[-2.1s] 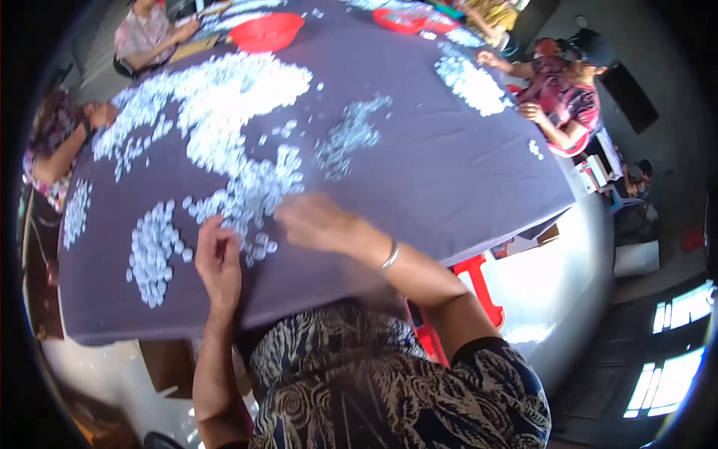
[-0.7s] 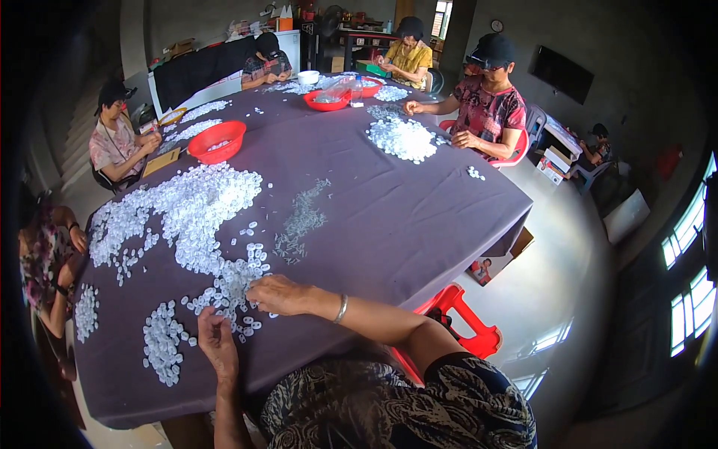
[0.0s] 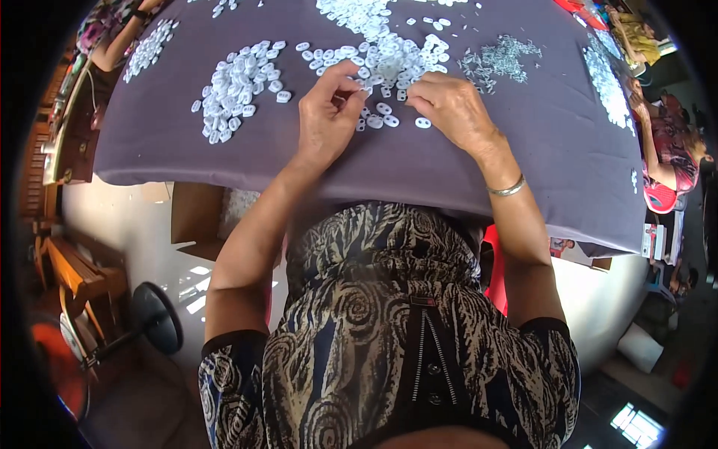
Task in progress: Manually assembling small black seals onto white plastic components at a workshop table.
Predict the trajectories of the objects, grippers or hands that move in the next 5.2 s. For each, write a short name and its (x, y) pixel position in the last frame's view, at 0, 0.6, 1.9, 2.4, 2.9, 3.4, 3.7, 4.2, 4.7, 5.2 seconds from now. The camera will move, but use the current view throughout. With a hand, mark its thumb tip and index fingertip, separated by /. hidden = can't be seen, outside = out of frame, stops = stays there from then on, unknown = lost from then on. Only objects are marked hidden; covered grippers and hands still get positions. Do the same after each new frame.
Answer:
white plastic base piece: (365, 90) (362, 86) (405, 118) (405, 118) (404, 116) (402, 118) (399, 114) (396, 116) (401, 120) hidden
white oval two-hole plastic cap: hidden (413, 111) (401, 100) (401, 102) (399, 105) (396, 107) (398, 106) (400, 110) (400, 114) hidden
left hand: (360, 93)/(357, 71) (363, 94)/(358, 72) (399, 119)/(397, 90) (399, 119)/(397, 90) (397, 117)/(392, 88) (399, 116)/(387, 88) (397, 115)/(387, 88) (393, 106)/(388, 85) (394, 113)/(389, 91) (392, 115)/(398, 94)
right hand: (413, 102)/(418, 97) (420, 104)/(420, 99) (405, 98)/(398, 92) (403, 98)/(397, 93) (401, 103)/(396, 99) (400, 107)/(395, 102) (399, 119)/(393, 101) (401, 118)/(395, 101) (388, 133)/(399, 107) (385, 131)/(404, 121)

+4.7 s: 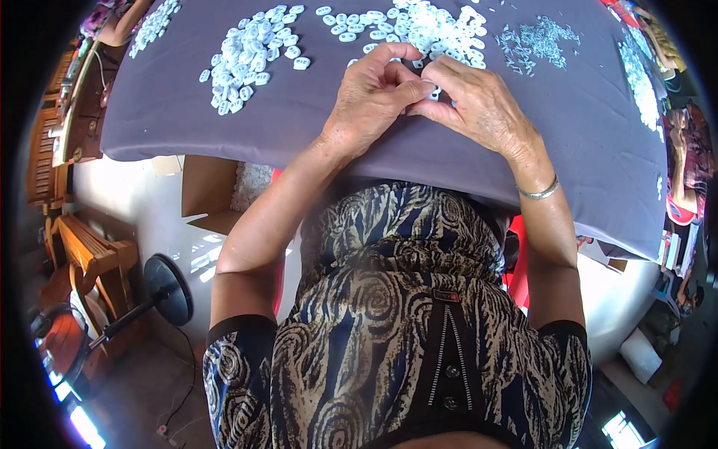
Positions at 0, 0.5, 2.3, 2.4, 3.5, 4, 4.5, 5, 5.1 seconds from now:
white plastic base piece: hidden hidden (456, 103) (454, 103) (471, 71) (451, 67) (448, 71) (445, 66) (442, 68)
left hand: (427, 86)/(422, 61) (425, 88)/(432, 66) (360, 62)/(364, 53) (362, 63)/(366, 53) (339, 43)/(336, 39) (427, 69)/(422, 49) (443, 75)/(447, 46) (438, 73)/(440, 47) (437, 76)/(439, 50)
right hand: (419, 107)/(432, 80) (416, 105)/(436, 96) (464, 106)/(469, 99) (462, 107)/(469, 100) (478, 71)/(478, 67) (460, 65)/(456, 58) (459, 60)/(455, 62) (443, 71)/(445, 61) (441, 70)/(443, 64)

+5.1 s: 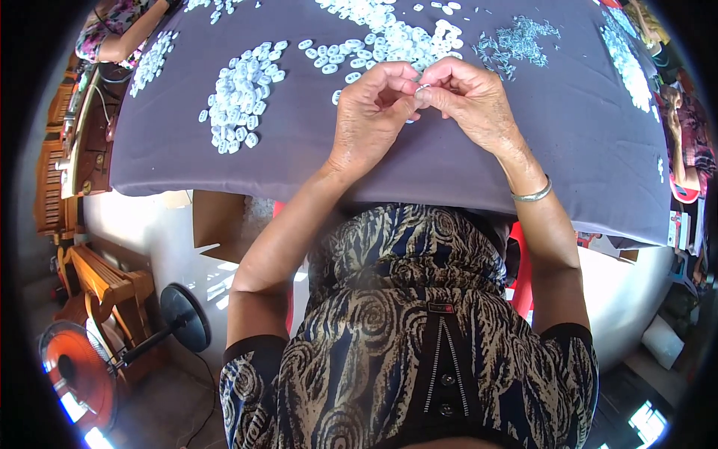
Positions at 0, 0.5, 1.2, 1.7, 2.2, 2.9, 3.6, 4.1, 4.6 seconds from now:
white plastic base piece: (422, 89) (418, 89) (405, 91) (395, 86) (398, 90) (402, 91) (405, 94) stops
left hand: (418, 97)/(416, 71) (416, 96)/(409, 68) (402, 95)/(399, 70) (390, 87)/(390, 64) (394, 92)/(392, 71) (398, 92)/(396, 71) (401, 96)/(400, 79) stops
right hand: (420, 91)/(422, 84) (427, 85)/(422, 86) (417, 89)/(414, 90) (502, 74)/(505, 74) (491, 70)/(492, 74) (497, 64)/(488, 59) (501, 73)/(497, 64) (497, 71)/(493, 66) (493, 70)/(489, 64)

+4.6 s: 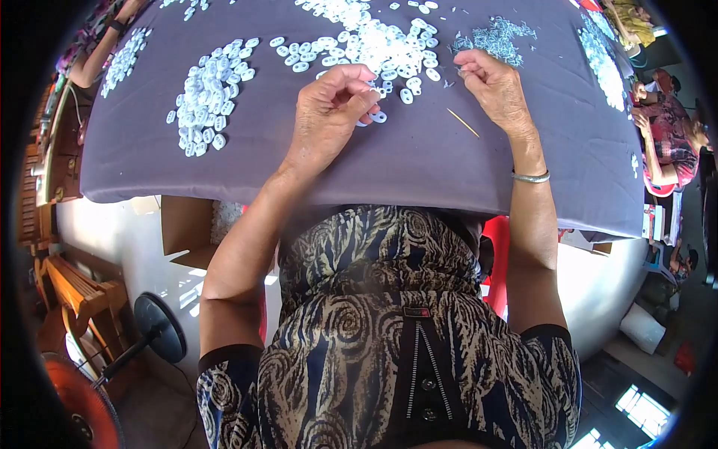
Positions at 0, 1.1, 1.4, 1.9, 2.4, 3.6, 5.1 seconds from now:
small metal spring: (459, 68) (383, 82) (384, 87) (385, 93) (374, 85) hidden hidden
white oval two-hole plastic cap: hidden hidden hidden hidden hidden (397, 81) (385, 95)
right hand: (468, 69)/(463, 64) (388, 75)/(383, 77) (388, 80)/(384, 83) (387, 87)/(386, 90) (381, 83)/(381, 84) (407, 81)/(393, 76) (394, 94)/(383, 89)

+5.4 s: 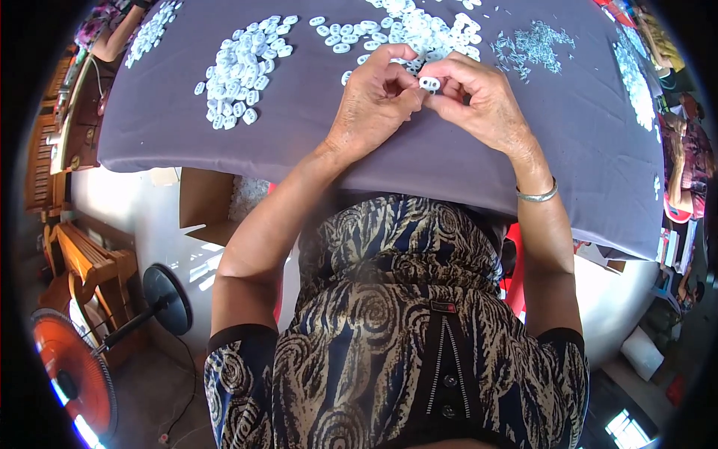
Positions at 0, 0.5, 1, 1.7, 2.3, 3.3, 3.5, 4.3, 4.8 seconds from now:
white plastic base piece: (430, 91) (433, 89) (432, 95) (412, 71) hidden hidden hidden hidden hidden
white oval two-hole plastic cap: (429, 83) (432, 81) (428, 87) (412, 69) hidden (322, 75) stops
white plastic base piece: hidden hidden hidden (405, 108) (403, 108) (421, 85) (426, 84) (425, 77) (422, 78)
left hand: (425, 93)/(418, 63) (428, 86)/(419, 61) (427, 92)/(421, 62) (403, 65)/(408, 50) (271, 29)/(265, 14) (419, 91)/(423, 67) (423, 94)/(427, 74) (414, 72)/(420, 73) (419, 81)/(427, 76)
right hand: (432, 96)/(425, 79) (431, 97)/(425, 72) (424, 102)/(430, 79) (414, 92)/(432, 83) (410, 115)/(410, 98) (426, 83)/(425, 80) (434, 78)/(427, 76) stops

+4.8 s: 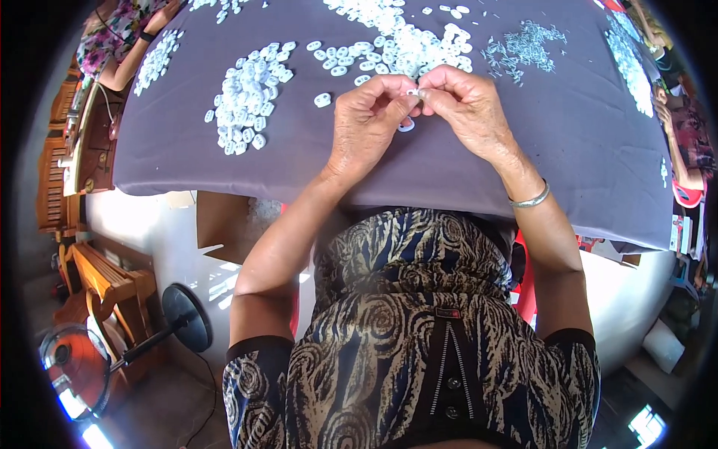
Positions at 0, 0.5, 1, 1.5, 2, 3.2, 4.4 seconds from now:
white plastic base piece: (414, 94) (407, 94) (409, 95) (417, 100) (430, 110) (436, 116) (382, 81)
small metal spring: hidden hidden (487, 80) (483, 67) (436, 97) (432, 109) hidden
left hand: (412, 97)/(418, 92) (404, 97)/(408, 92) (405, 96)/(411, 92) (414, 102)/(416, 83) (427, 111)/(427, 88) (432, 118)/(419, 79) (380, 83)/(366, 55)
right hand: (424, 92)/(420, 95) (471, 67)/(470, 66) (494, 81)/(496, 81) (491, 67)/(493, 71) (446, 94)/(440, 92) (441, 106)/(434, 106) (447, 101)/(448, 91)

